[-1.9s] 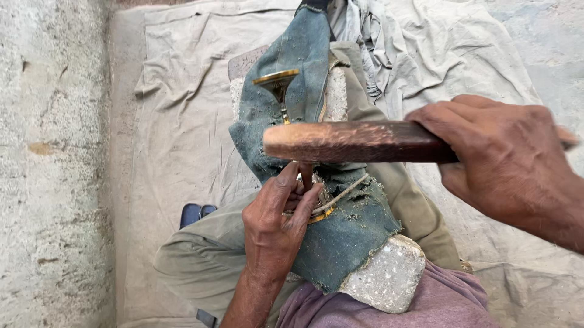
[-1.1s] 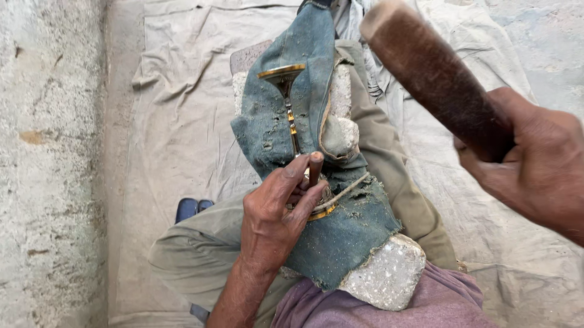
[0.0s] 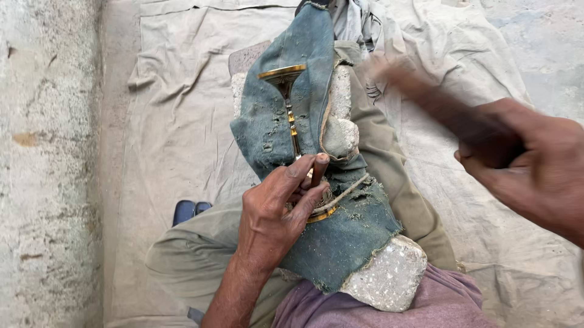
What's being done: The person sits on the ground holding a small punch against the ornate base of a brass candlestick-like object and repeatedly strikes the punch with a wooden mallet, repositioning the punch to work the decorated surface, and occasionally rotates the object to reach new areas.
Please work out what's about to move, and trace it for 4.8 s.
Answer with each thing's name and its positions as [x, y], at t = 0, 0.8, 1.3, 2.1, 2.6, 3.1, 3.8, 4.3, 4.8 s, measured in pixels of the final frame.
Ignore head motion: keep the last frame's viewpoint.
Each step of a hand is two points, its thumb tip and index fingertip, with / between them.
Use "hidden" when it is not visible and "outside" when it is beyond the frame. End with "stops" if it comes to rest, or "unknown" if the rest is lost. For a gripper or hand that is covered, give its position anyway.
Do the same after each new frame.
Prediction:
dark wooden mallet stick: [456, 118] [486, 80] [465, 65] [526, 118] [463, 184] [492, 192] [519, 203] [573, 211] outside
small rusty metal punch: [318, 170] [317, 162] [313, 159] [325, 169] [345, 174] [358, 177] [365, 182] stops
left hand: [326, 189]/[317, 152] [325, 186]/[314, 144] [323, 182]/[309, 146] [328, 193]/[322, 149] [342, 199]/[352, 156] [352, 199]/[362, 159] [355, 207]/[376, 166] stops
right hand: [458, 155]/[458, 132] [428, 142]/[438, 114] [429, 121]/[430, 99] [469, 161]/[472, 123] [455, 225]/[472, 195] [485, 235]/[504, 210] [488, 236]/[508, 219] [492, 245]/[514, 230] [505, 250]/[525, 234]

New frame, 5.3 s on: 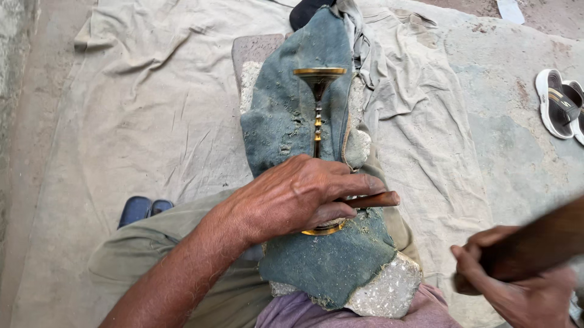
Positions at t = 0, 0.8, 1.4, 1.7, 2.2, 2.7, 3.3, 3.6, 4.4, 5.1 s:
dark wooden mallet stick: [531, 250] [492, 225] [496, 190] [463, 206] [441, 213] [480, 217] [442, 227] [446, 228] [442, 234] [500, 235]
small rusty metal punch: [371, 200] [368, 186] [351, 176] [356, 183] [363, 185] [367, 188] [370, 194] [371, 196] [371, 202] [373, 203]
left hand: [357, 222]/[385, 184] [357, 208]/[380, 174] [342, 203]/[358, 160] [348, 208]/[366, 167] [355, 211]/[386, 170] [352, 215]/[381, 174] [355, 215]/[382, 177] [352, 218]/[382, 184] [353, 214]/[388, 192] [356, 212]/[394, 193]
right hand: [449, 257]/[465, 243] [442, 257]/[453, 242] [436, 229]/[449, 208] [424, 243]/[442, 227] [434, 243]/[451, 224] [434, 244]/[451, 231] [431, 256]/[447, 243] [436, 258]/[452, 235] [434, 260]/[449, 246] [444, 242]/[459, 231]

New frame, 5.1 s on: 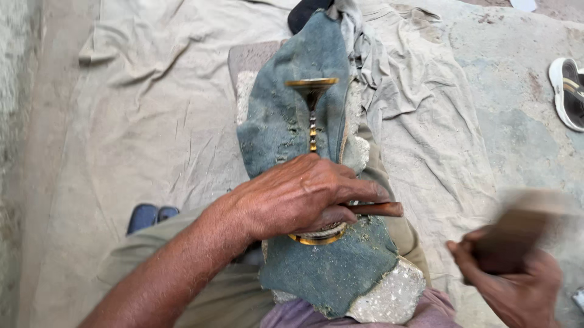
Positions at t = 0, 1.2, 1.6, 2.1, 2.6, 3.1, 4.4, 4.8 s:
dark wooden mallet stick: [511, 237] [448, 219] [464, 122] [371, 102] [364, 108] [353, 80] [398, 110] [486, 84]
small rusty metal punch: [374, 210] [285, 157] [270, 178] [273, 173] [279, 173] [281, 171] [277, 170] [273, 176]
left hand: [357, 219]/[395, 199] [295, 186]/[285, 139] [294, 190]/[278, 173] [298, 188]/[274, 166] [303, 189]/[280, 161] [303, 189]/[280, 159] [296, 188]/[274, 160] [296, 191]/[280, 173]
right hand: [452, 244]/[467, 232] [427, 234]/[432, 221] [435, 177]/[446, 138] [421, 119]/[381, 61] [412, 124]/[372, 70] [404, 116]/[375, 76] [418, 116]/[389, 74] [431, 122]/[431, 91]

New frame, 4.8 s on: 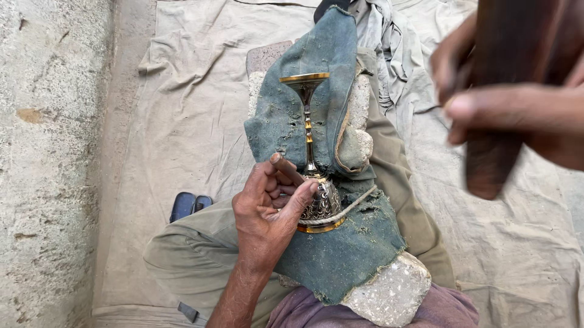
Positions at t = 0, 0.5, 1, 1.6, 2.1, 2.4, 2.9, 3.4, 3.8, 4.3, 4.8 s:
dark wooden mallet stick: [506, 68] [384, 122] [391, 132] [362, 110] [378, 131] [363, 120] [358, 131] [392, 89] [460, 188] [470, 231] [427, 225]
small rusty metal punch: [287, 169] [287, 170] [291, 170] [293, 167] [297, 171] [294, 167] [294, 170] [290, 167] [363, 181] [365, 197] [362, 200]
left hand: [309, 184]/[294, 167] [309, 184]/[287, 160] [312, 183]/[295, 161] [312, 182]/[295, 156] [314, 182]/[296, 152] [314, 182]/[297, 153] [313, 183]/[293, 151] [314, 180]/[296, 147] [347, 204]/[371, 168] [344, 212]/[378, 186] [343, 212]/[376, 190]
right hand: [442, 114]/[444, 80] [452, 135]/[403, 81] [439, 140]/[396, 86] [420, 151]/[392, 95] [433, 143]/[390, 91] [420, 137]/[382, 81] [405, 138]/[374, 88] [426, 140]/[426, 78] [428, 227]/[435, 208] [435, 237]/[442, 224] [422, 234]/[426, 221]

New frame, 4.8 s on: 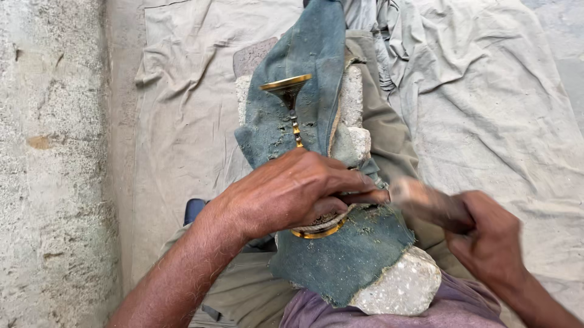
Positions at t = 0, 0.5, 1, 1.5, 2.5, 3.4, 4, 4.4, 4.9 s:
dark wooden mallet stick: [443, 210] [517, 177] [445, 200] [500, 198] [480, 156] [498, 152] [398, 188] stops
small rusty metal punch: [365, 197] [358, 186] [360, 196] [353, 191] [342, 173] [297, 187] [322, 226] [303, 234] [315, 235]
engraved brass goblet: [300, 145] [300, 145] [300, 145] [300, 145] [300, 145] [300, 145] [301, 155] [301, 156] [301, 160]
whitish rope loop: [321, 228] [321, 228] [321, 228] [321, 228] [321, 228] [321, 228] [322, 216] [296, 226] [309, 226]
left hand: [347, 211]/[379, 185] [343, 212]/[366, 171] [345, 214]/[378, 182] [338, 212]/[367, 184] [340, 203]/[350, 158] [315, 205]/[307, 163] [297, 245]/[311, 212] [289, 242]/[292, 219] [295, 248]/[300, 221]
right hand: [437, 219]/[441, 205] [464, 204]/[468, 185] [453, 204]/[459, 189] [464, 199]/[475, 178] [484, 181]/[489, 152] [463, 192]/[469, 166] [336, 199]/[340, 176] [321, 208]/[342, 168] [307, 210]/[324, 152]

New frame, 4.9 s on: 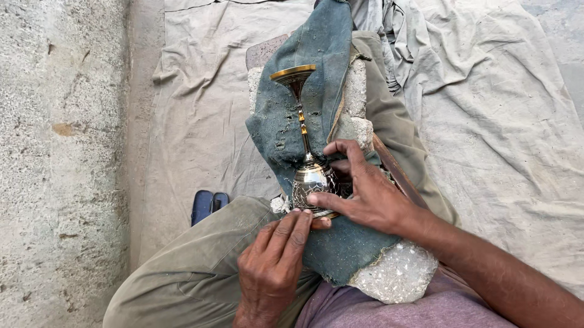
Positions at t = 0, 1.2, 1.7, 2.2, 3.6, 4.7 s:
dark wooden mallet stick: [400, 178] [509, 160] [489, 213] [563, 263] [522, 128] [527, 145]
small rusty metal punch: [318, 223] [354, 180] [367, 191] [231, 174] [345, 149] [364, 161]
left hand: [298, 236]/[303, 209] [345, 201]/[363, 167] [349, 207]/[373, 175] [246, 185]/[228, 159] [346, 182]/[349, 135] [357, 188]/[368, 144]
right hand: [311, 200]/[329, 145] [464, 232]/[476, 201] [486, 237]/[508, 230] outside/[533, 304] [515, 178]/[520, 151] [531, 175]/[529, 141]

